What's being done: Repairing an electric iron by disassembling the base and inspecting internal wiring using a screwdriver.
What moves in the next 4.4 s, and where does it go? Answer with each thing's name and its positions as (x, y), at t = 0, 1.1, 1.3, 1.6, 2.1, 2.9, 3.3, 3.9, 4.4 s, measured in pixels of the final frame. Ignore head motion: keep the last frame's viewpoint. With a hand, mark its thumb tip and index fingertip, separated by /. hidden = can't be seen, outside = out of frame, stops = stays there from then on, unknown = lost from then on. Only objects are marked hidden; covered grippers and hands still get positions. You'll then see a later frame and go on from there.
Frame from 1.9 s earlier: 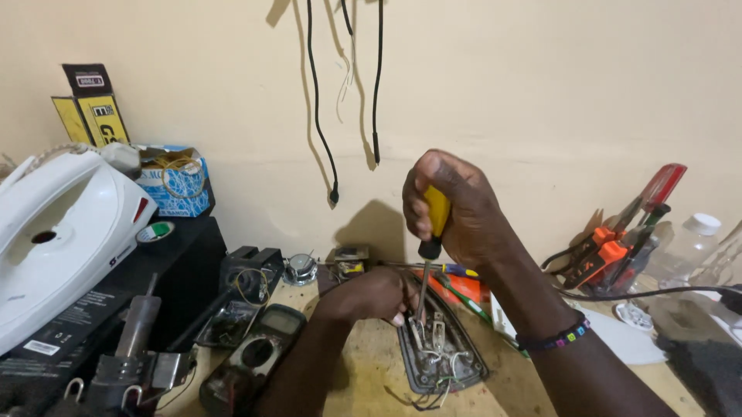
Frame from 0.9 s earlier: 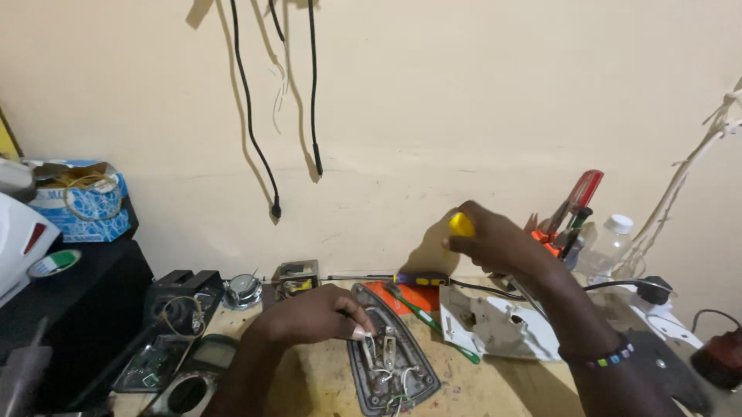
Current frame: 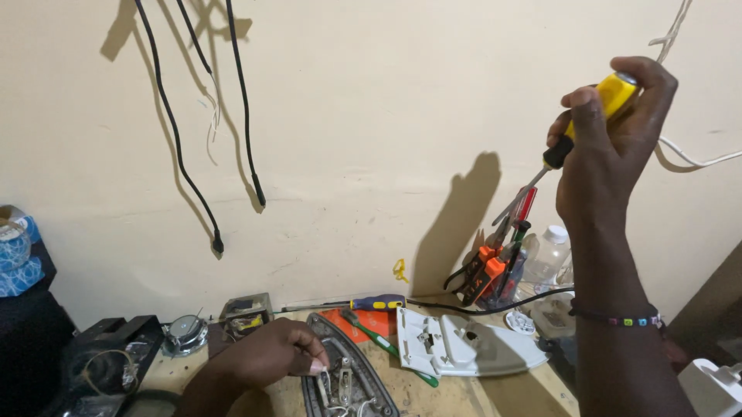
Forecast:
yellow and black screwdriver: (562, 149) (492, 229) stops
grey iron soleplate with wires: (344, 382) (344, 382) (344, 382) (344, 382) (344, 382) (344, 382) (344, 382) (346, 398) (346, 398)
left hand: (320, 369)/(323, 371) (322, 370)/(321, 371) (315, 368)/(312, 366) (301, 384)/(305, 371) (297, 395)/(304, 369) (296, 395)/(309, 368) (294, 396)/(306, 367) (287, 394)/(309, 368) (291, 393)/(316, 365)
right hand: (579, 91)/(612, 74) (372, 274)/(367, 269) (318, 354)/(317, 365) (320, 368)/(318, 373) (311, 368)/(305, 377) (309, 366)/(306, 366) (321, 366)/(305, 378) (310, 385)/(306, 386) (307, 398)/(319, 387)

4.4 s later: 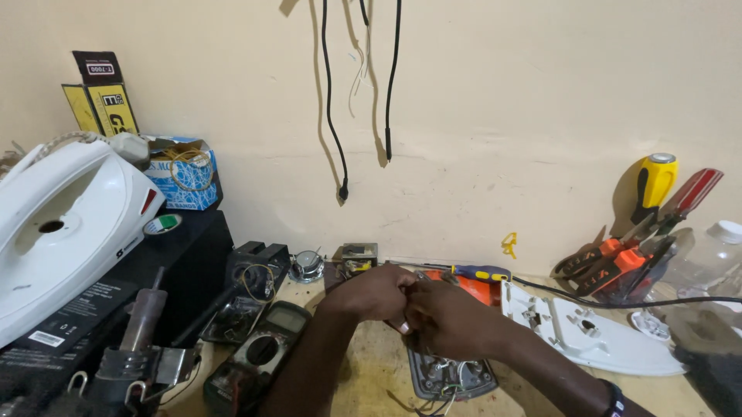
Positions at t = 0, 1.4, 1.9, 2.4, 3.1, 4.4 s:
left hand: (401, 329)/(423, 311) (405, 326)/(412, 317) (397, 312)/(428, 311) (404, 328)/(425, 313) (415, 329)/(423, 324) (404, 310)/(418, 322)
right hand: (412, 338)/(424, 331) (420, 313)/(415, 322) (403, 332)/(402, 320) (439, 320)/(413, 328) (432, 322)/(429, 319) (437, 323)/(427, 332)

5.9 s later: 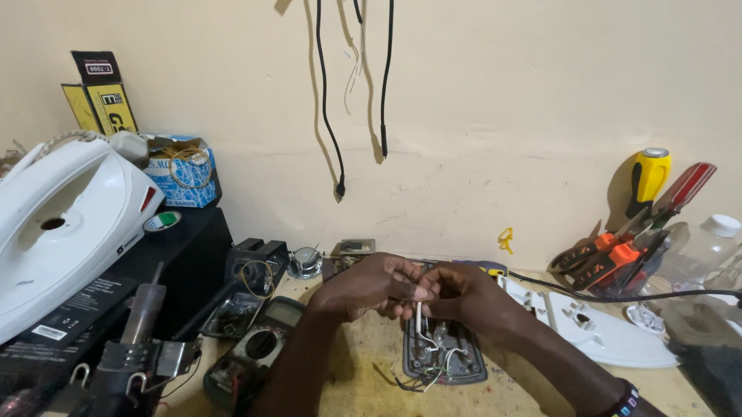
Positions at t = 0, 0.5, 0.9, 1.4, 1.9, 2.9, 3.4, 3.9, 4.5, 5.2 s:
left hand: (431, 293)/(431, 293) (428, 313)/(427, 302) (425, 312)/(425, 299) (419, 248)/(414, 267) (422, 252)/(414, 273) (428, 338)/(439, 332) (445, 345)/(453, 341) (432, 351)/(433, 351) (428, 344)/(437, 335) (419, 325)/(419, 314)
right hand: (419, 308)/(420, 297) (420, 306)/(424, 298) (420, 311)/(425, 306) (457, 378)/(431, 345) (441, 338)/(435, 334) (477, 357)/(457, 344) (473, 353)/(466, 344) (481, 357)/(467, 347) (442, 315)/(446, 330) (465, 355)/(461, 349)

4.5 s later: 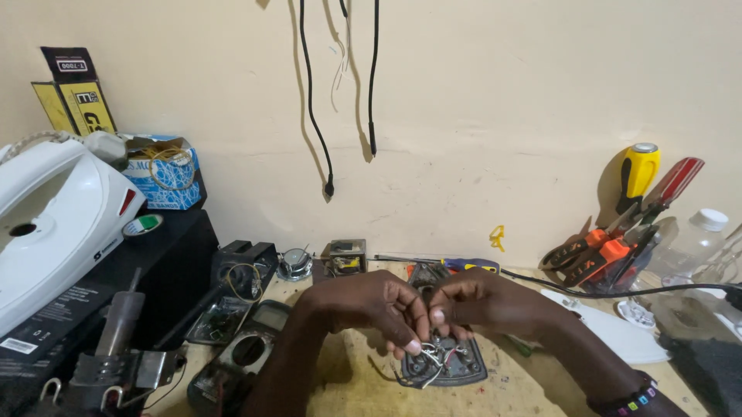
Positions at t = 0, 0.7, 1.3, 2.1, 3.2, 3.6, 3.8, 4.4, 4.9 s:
left hand: (415, 350)/(425, 340) (406, 330)/(406, 320) (440, 300)/(440, 288) (440, 363)/(441, 359) (417, 354)/(421, 355) (420, 340)/(423, 338) (421, 340)/(428, 341) (417, 342)/(421, 343) (417, 325)/(418, 327)
right hand: (430, 320)/(434, 335) (453, 361)/(449, 355) (447, 328)/(458, 335) (456, 343)/(456, 343) (462, 324)/(456, 328) (465, 326)/(456, 332) (466, 326)/(455, 334) (465, 320)/(454, 327) (479, 372)/(475, 385)

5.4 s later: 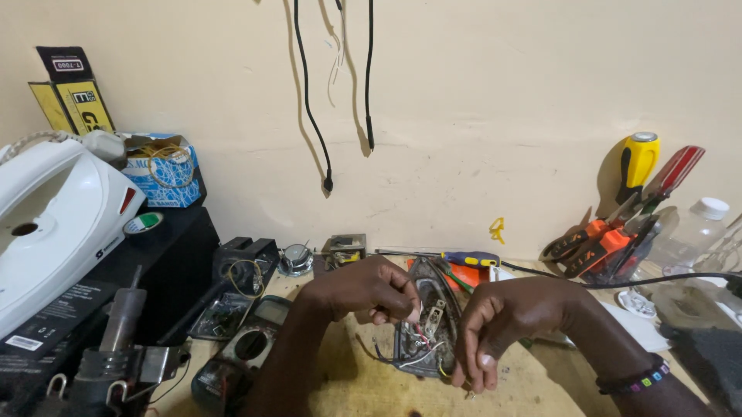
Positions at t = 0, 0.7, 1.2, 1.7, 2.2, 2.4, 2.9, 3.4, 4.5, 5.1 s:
left hand: (411, 313)/(412, 319) (413, 352)/(416, 351) (411, 350)/(416, 349) (414, 348)/(417, 348) (410, 349)/(414, 349) (410, 348)/(415, 348) (412, 291)/(417, 291) (410, 290)/(414, 288) (411, 306)/(413, 308) (415, 305)/(417, 300)
right hand: (481, 369)/(472, 381) (477, 369)/(468, 379) (461, 316)/(453, 318) (462, 310)/(461, 308) (465, 316)/(465, 312) (468, 318)/(467, 312) (465, 319)/(463, 311) (452, 319)/(458, 314) (445, 319)/(456, 322) (446, 320)/(453, 322)

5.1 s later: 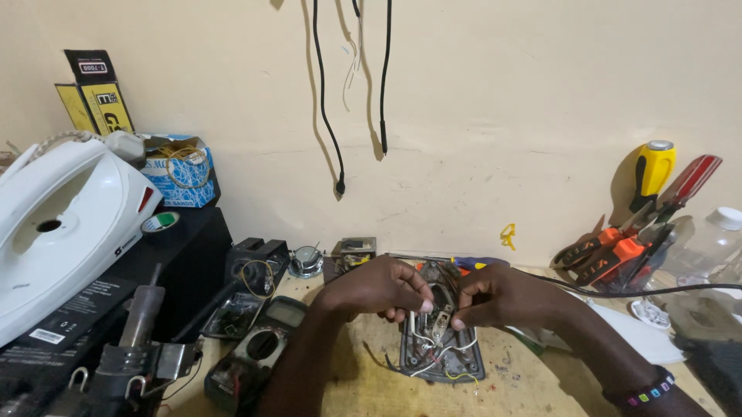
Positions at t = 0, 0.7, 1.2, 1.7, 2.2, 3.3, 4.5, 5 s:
grey iron soleplate with wires: (442, 328) (442, 328) (442, 328) (442, 328) (442, 328) (442, 328) (414, 252) (416, 270)
left hand: (426, 306)/(427, 302) (422, 309)/(424, 307) (424, 312)/(425, 308) (422, 311)/(421, 309) (422, 310)/(421, 310) (425, 302)/(423, 303) (358, 216)/(399, 220) (383, 231)/(396, 231)
right hand: (457, 322)/(463, 325) (456, 321)/(462, 324) (457, 324)/(463, 325) (458, 319)/(468, 320) (457, 318)/(466, 318) (455, 323)/(450, 306) (430, 246)/(432, 250) (431, 253)/(416, 241)

